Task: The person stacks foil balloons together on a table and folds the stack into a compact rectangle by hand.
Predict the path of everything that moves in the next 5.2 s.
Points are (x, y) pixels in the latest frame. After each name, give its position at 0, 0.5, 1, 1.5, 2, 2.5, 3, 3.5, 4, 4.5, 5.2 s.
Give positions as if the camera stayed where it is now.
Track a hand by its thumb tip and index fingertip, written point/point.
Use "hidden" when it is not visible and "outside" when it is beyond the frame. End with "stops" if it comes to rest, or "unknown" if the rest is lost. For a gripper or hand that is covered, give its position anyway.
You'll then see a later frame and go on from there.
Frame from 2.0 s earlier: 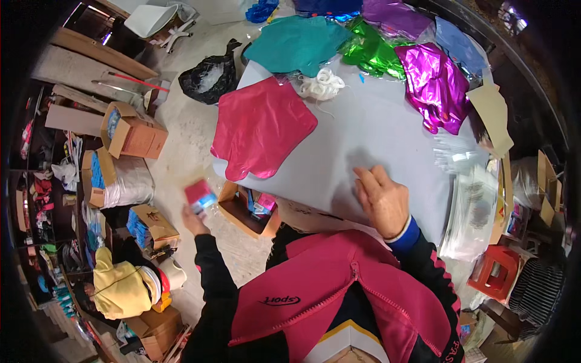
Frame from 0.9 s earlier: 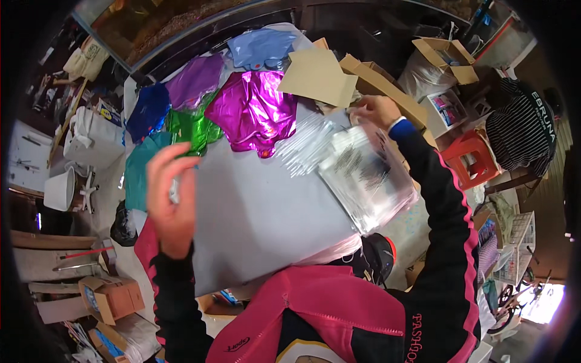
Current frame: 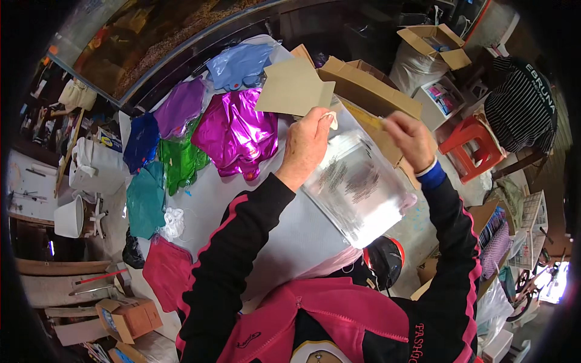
small white wad: (332, 119) (352, 121) (345, 126) (339, 125) (333, 125) (333, 125) hidden hidden hidden hidden hidden
pink-red star foil balloon: (167, 271) (167, 271) (167, 271) (167, 271) (167, 271) (167, 271) (167, 271) (167, 271) (174, 276) stops
left hand: (330, 118)/(329, 117) (349, 122)/(345, 118) (343, 133)/(341, 120) (267, 149)/(269, 141) (312, 198)/(310, 177) (239, 260)/(236, 252) (157, 315)/(153, 310) (179, 328)/(169, 330) (177, 295)/(163, 292) (176, 293)/(164, 291) (180, 307)/(168, 300)
right hand: (383, 124)/(383, 128) (396, 146)/(400, 131) (349, 120)/(349, 128) (337, 119)/(341, 114) (331, 150)/(306, 189) (243, 231)/(242, 272) (208, 279)/(187, 267) (207, 280)/(200, 277) (205, 280)/(190, 277) (199, 281)/(196, 277) (183, 258)/(184, 256)

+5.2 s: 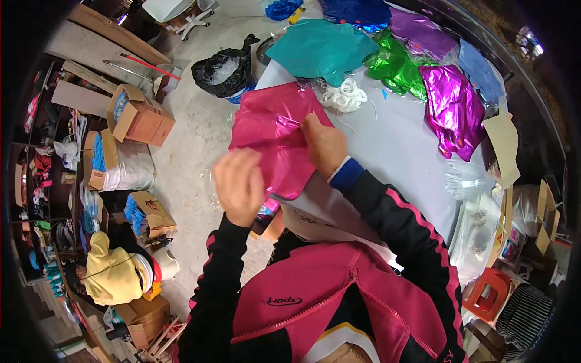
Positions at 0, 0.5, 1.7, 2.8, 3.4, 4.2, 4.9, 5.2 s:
pink-red star foil balloon: (276, 136) (281, 111) (382, 186) stops
teal star foil balloon: (322, 51) (322, 51) (322, 51) (322, 44) (327, 42) (325, 41) outside (411, 130)
left hand: (255, 168)/(252, 150) (300, 164)/(295, 133) outside (322, 76)/(322, 63) (317, 56)/(315, 54) (334, 75)/(328, 67) (335, 66)/(330, 55) (340, 67)/(335, 43)
right hand: (302, 127)/(306, 126) (331, 133)/(325, 127) (348, 68)/(338, 57) (343, 66)/(356, 64) (337, 68)/(340, 62) (327, 58)/(337, 58) (446, 5)/outside (420, 197)/(418, 182)

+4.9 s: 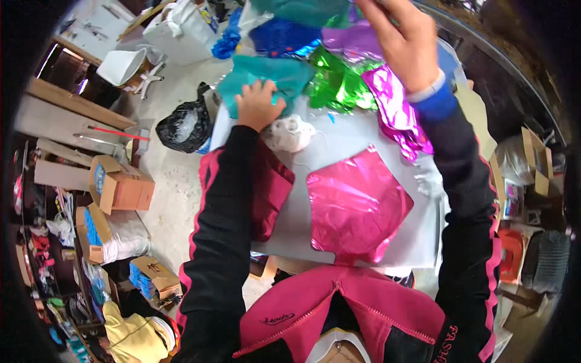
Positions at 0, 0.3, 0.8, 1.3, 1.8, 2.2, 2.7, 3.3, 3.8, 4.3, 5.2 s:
teal star foil balloon: (301, 9) (367, 160) (371, 214) (375, 213) (385, 219) (367, 214) (368, 217) (373, 204) (382, 209) stops
green star foil balloon: (342, 83) (342, 83) (342, 83) (342, 83) (342, 83) (342, 83) (342, 83) (342, 83) (342, 83) (333, 77) (373, 28)
left hand: (280, 100)/(273, 91) (285, 100)/(275, 77) (352, 208)/(362, 178) (357, 202)/(368, 173) (351, 216)/(365, 179) (331, 266)/(358, 237) (335, 265)/(359, 238) (345, 249)/(365, 229) (343, 255)/(369, 206) (321, 104)/(317, 77) (361, 105)/(355, 89)
right hand: (361, 3)/outside (389, 214)/(383, 202) (365, 256)/(362, 243) (365, 254)/(366, 237) (390, 212)/(405, 184) (386, 186)/(399, 182) (384, 184)/(395, 178) (390, 167)/(393, 145) (342, 105)/(344, 87) (340, 84)/(342, 83) (377, 35)/(376, 30)

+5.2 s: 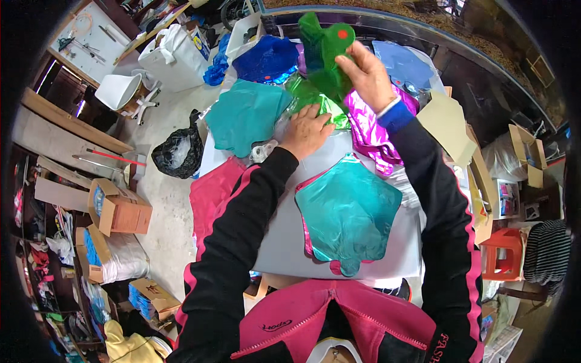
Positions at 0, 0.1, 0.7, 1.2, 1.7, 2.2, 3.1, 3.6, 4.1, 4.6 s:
green star foil balloon: (326, 54) (320, 67) (354, 216) (373, 214) stops
magenta star foil balloon: (374, 132) (374, 132) (374, 132) (374, 132) (383, 114) (386, 114) (381, 112) (395, 156) (342, 216) (340, 214)
left hand: (333, 126)/(327, 112) (321, 124)/(316, 111) (334, 151)/(336, 138) (366, 148)/(368, 130) (378, 139)/(376, 132) (382, 141)/(382, 129) (381, 123)/(380, 117) (357, 173)/(382, 161) (325, 262)/(331, 258) (292, 169)/(302, 138)
right hand: (336, 58)/(336, 53) (332, 78)/(328, 61) (371, 258)/(361, 233) (388, 151)/(386, 146) (385, 136)/(392, 132) (382, 163)/(383, 156) (367, 141)/(369, 133) (361, 123)/(366, 97) (357, 122)/(364, 99) (337, 91)/(337, 72)

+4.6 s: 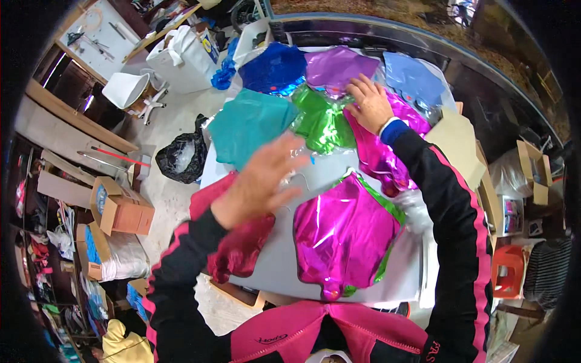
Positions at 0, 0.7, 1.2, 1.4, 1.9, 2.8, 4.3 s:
dark blue star foil balloon: (273, 69) (269, 69) (270, 67) (270, 67) (273, 68) (284, 13) (346, 233)
left hand: (296, 188)/(308, 157) (274, 111)/(265, 93) (279, 89)/(267, 78) (279, 79)/(267, 74) (266, 90)/(260, 87) (287, 90)/(279, 75) (331, 101)/(326, 81)
right hand: (348, 104)/(349, 84) (289, 83)/(286, 80) (284, 83)/(293, 76) (281, 82)/(292, 77) (289, 65)/(295, 67) outside (353, 88)/(353, 87)

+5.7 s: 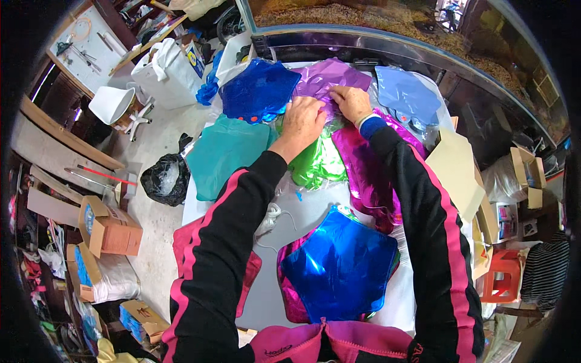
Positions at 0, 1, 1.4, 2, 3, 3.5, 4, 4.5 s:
light purple star foil balloon: (330, 84) (329, 83) (330, 83) (326, 84) (326, 83) (347, 102) (343, 252) (348, 257)
left hand: (325, 116)/(323, 104) (323, 109)/(318, 89) (325, 110)/(316, 89) (322, 109)/(314, 91) (337, 107)/(332, 94) (318, 103)/(311, 85) (344, 114)/(340, 91) (383, 132)/(381, 115)
right hand: (328, 93)/(331, 89) (326, 89)/(329, 87) (331, 84)/(336, 82) (323, 92)/(340, 98) (335, 76)/(343, 76) (373, 191)/(363, 174) (358, 298)/(356, 278) (398, 117)/(401, 121)

